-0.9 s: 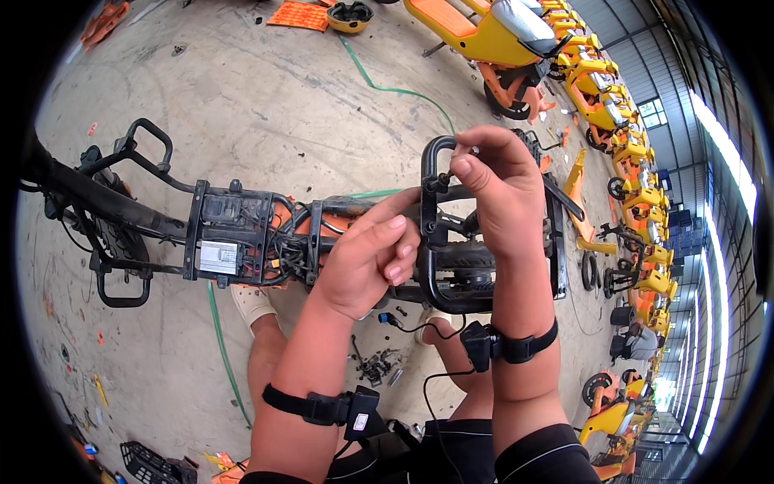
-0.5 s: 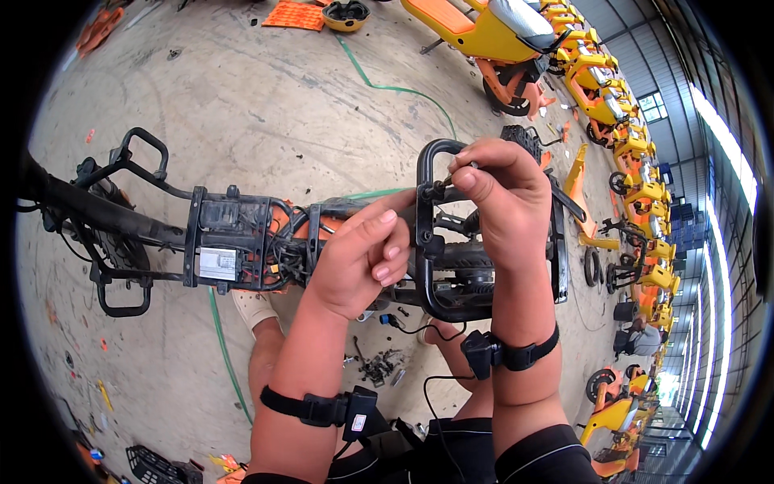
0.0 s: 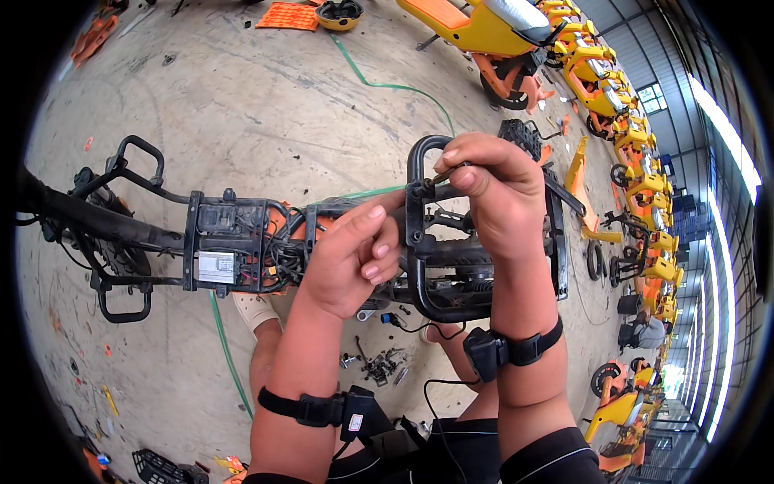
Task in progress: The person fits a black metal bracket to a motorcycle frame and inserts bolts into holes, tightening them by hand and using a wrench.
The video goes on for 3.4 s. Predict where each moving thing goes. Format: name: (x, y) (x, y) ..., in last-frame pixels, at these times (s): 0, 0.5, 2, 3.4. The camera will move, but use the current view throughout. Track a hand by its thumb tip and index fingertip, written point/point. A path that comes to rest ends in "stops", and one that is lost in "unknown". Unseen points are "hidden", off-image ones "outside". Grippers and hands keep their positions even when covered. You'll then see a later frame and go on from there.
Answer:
right hand: (449, 174)/(448, 161) (423, 172)/(440, 153) (439, 171)/(428, 150) (428, 175)/(429, 137)

